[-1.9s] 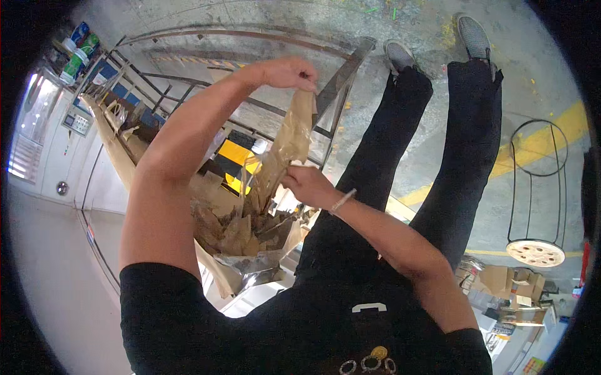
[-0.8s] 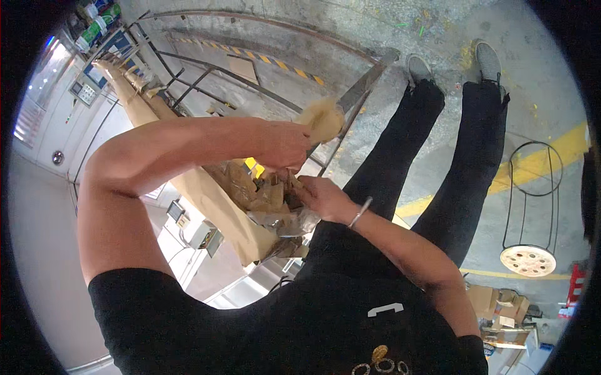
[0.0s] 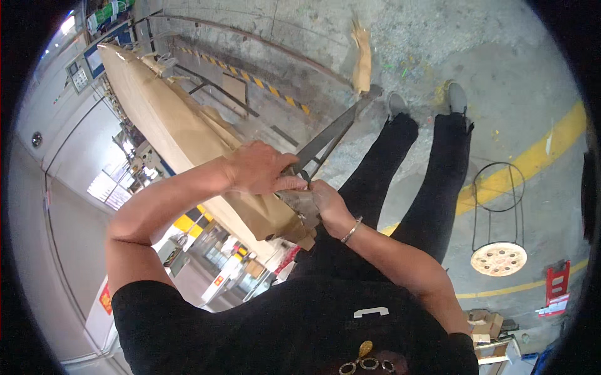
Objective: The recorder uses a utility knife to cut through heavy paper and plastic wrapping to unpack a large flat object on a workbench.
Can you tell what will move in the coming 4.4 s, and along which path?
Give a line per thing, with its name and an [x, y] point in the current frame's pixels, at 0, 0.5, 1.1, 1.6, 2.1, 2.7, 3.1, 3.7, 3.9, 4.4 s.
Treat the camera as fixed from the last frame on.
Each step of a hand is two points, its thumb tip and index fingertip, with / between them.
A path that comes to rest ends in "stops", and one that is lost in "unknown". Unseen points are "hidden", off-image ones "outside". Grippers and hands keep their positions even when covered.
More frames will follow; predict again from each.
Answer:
black utility knife: [302, 175] [304, 174] [306, 171] [205, 156] [277, 97] [211, 107] [193, 223] [221, 105] [223, 98] hidden
large brown paper wrapping: [193, 141] [162, 185] [160, 194] [152, 222] [162, 185] [155, 196] [158, 185] [147, 180] [141, 187] [119, 210]
left hand: [301, 185]/[284, 175] [284, 196]/[260, 179] [230, 258]/[215, 253] [226, 248]/[206, 229] [198, 216]/[178, 197] [220, 177]/[210, 172] [188, 166]/[184, 169] [170, 178]/[167, 172] [151, 201]/[147, 196] [120, 238]/[115, 235]
right hand: [310, 186]/[305, 192] [320, 203]/[317, 201] [310, 188]/[321, 181] [211, 173]/[221, 157] [271, 95]/[278, 95] [211, 127]/[223, 112] [221, 246]/[198, 224] [222, 131]/[231, 101] [227, 127]/[237, 96] [169, 179]/[162, 152]

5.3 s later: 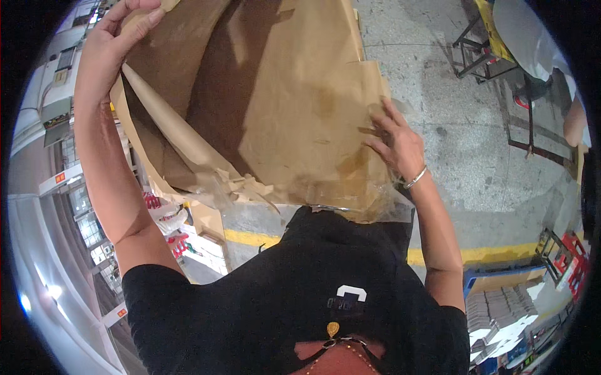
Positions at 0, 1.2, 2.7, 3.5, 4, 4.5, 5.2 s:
black utility knife: hidden [378, 160] [402, 160] hidden hidden hidden [273, 6]
large brown paper wrapping: [258, 103] [292, 88] [275, 125] [281, 79] [277, 55] [263, 48] [207, 125]
left hand: [148, 18]/[148, 6] [165, 53]/[206, 1] [362, 204]/[362, 199] [362, 114]/[346, 76] [357, 108]/[331, 73] [314, 172]/[298, 143] [242, 209]/[203, 216]
right hand: [375, 143]/[377, 117] [367, 187]/[362, 167] [392, 177]/[397, 178] [376, 107]/[370, 111] [356, 94]/[359, 96] [383, 93]/[382, 92] [252, 38]/[264, 35]

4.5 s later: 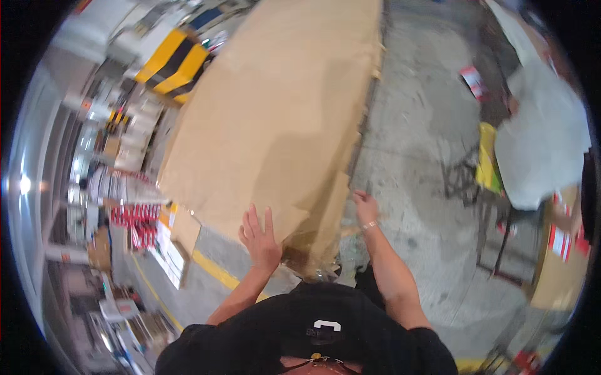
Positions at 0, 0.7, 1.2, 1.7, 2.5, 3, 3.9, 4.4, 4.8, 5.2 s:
black utility knife: hidden [278, 121] hidden hidden [375, 220] [333, 264] [318, 259] [310, 256] [316, 250] [322, 243]
large brown paper wrapping: [277, 131] [218, 169] [220, 170] [200, 186] [255, 187] [264, 183] [264, 178] [254, 180] [259, 173] [253, 175]
left hand: [272, 232]/[267, 209] [214, 232]/[188, 223] [176, 190]/[197, 179] [110, 168]/[107, 157] [311, 267]/[324, 265] [266, 244]/[282, 224] [244, 217]/[248, 206] [259, 241]/[268, 228] [245, 211]/[246, 200] [264, 244]/[263, 227]
right hand: [355, 194]/[355, 193] [263, 133]/[269, 135] [224, 33]/[229, 32] outside [359, 223]/[358, 225] [324, 268]/[331, 258] [296, 260]/[303, 249] [306, 260]/[308, 250] [312, 259]/[319, 247] [307, 248]/[322, 235]

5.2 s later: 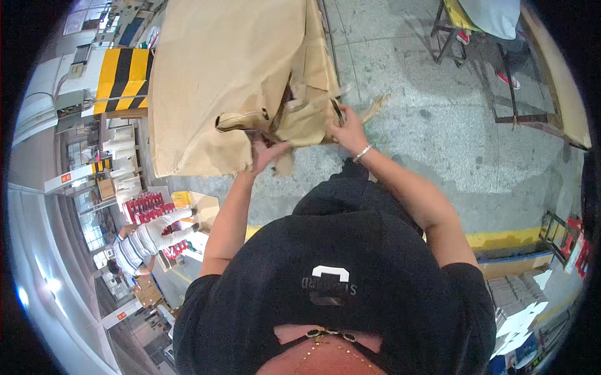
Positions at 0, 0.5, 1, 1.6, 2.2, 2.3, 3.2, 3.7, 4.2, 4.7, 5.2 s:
black utility knife: [338, 112] [338, 67] [348, 126] [331, 93] [354, 106] [356, 108] [388, 129] [346, 148] [330, 142] [313, 145] [356, 125]
large brown paper wrapping: [239, 75] [245, 76] [249, 72] [241, 82] [237, 79] [237, 76] [243, 69] [243, 75] [245, 69] [240, 72] [243, 62]
left hand: [280, 141]/[271, 126] [258, 131]/[250, 119] [248, 122]/[234, 109] [266, 144]/[262, 129] [223, 120]/[217, 120] [221, 123]/[217, 119] [301, 148]/[297, 127] [300, 149]/[302, 132] [298, 141]/[303, 130] [302, 152]/[301, 146] [273, 149]/[278, 145]
right hand: [325, 123]/[334, 106] [323, 82]/[325, 77] [338, 141]/[344, 137] [319, 113]/[320, 103] [322, 140]/[327, 133] [322, 139]/[327, 134] [381, 132]/[384, 146] [345, 154]/[349, 156] [332, 149]/[335, 152] [318, 153]/[321, 153] [352, 128]/[353, 134]

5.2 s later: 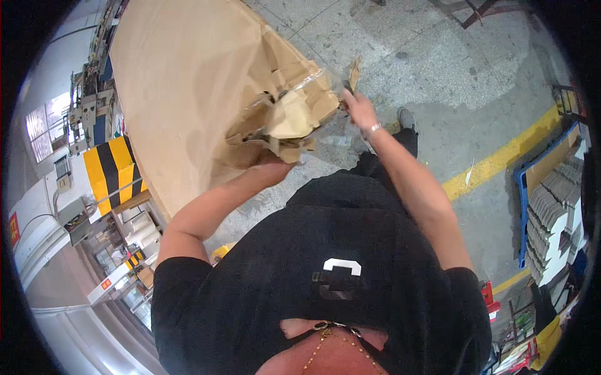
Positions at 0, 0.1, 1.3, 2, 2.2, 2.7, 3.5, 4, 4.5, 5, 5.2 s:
black utility knife: [347, 88] [342, 84] [277, 139] [303, 136] [309, 128] [323, 93] [331, 102] [372, 64] [355, 46] [337, 27] [331, 27]
large brown paper wrapping: [207, 89] [210, 85] [209, 54] [213, 55] [209, 47] [205, 53] [200, 46] [195, 29] [201, 52] [198, 58] [199, 52]
left hand: [281, 157]/[284, 151] [277, 156]/[281, 150] [273, 69]/[291, 55] [275, 67]/[281, 54] [274, 63]/[280, 53] [268, 67]/[264, 61] [265, 35]/[257, 26] [240, 33]/[231, 8] [258, 52]/[259, 19] [258, 39]/[263, 29] [251, 40]/[253, 32]
right hand: [345, 92]/[349, 99] [337, 88]/[343, 98] [284, 150]/[284, 137] [315, 146]/[308, 133] [318, 139]/[313, 125] [330, 100]/[330, 96] [339, 109]/[336, 102] [381, 70]/[380, 68] [361, 49]/[363, 50] [343, 28]/[344, 30] [339, 26]/[341, 28]

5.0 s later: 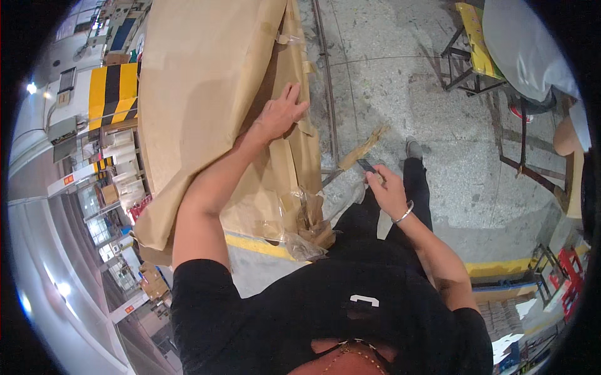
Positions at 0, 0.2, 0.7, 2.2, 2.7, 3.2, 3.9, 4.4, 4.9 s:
black utility knife: [366, 166] [364, 156] [310, 96] [322, 87] [298, 71] [290, 60] [299, 104] [299, 104] [298, 123]
large brown paper wrapping: [221, 108] [223, 103] [226, 106] [229, 108] [237, 95] [241, 87] [237, 105] [231, 115] [231, 118]
left hand: [290, 113]/[302, 104] [283, 113]/[289, 105] [287, 113]/[288, 108] [259, 114]/[259, 99] [234, 105]/[233, 96] [234, 106]/[233, 98] [310, 75]/[298, 69] [294, 87]/[279, 85] [294, 123]/[275, 120]
right hand: [369, 174]/[370, 171] [370, 164]/[371, 162] [318, 94]/[323, 104] [326, 89]/[328, 99] [304, 72]/[306, 82] [294, 58]/[299, 65] [304, 107]/[305, 112] [303, 107]/[303, 114] [303, 121]/[305, 127]

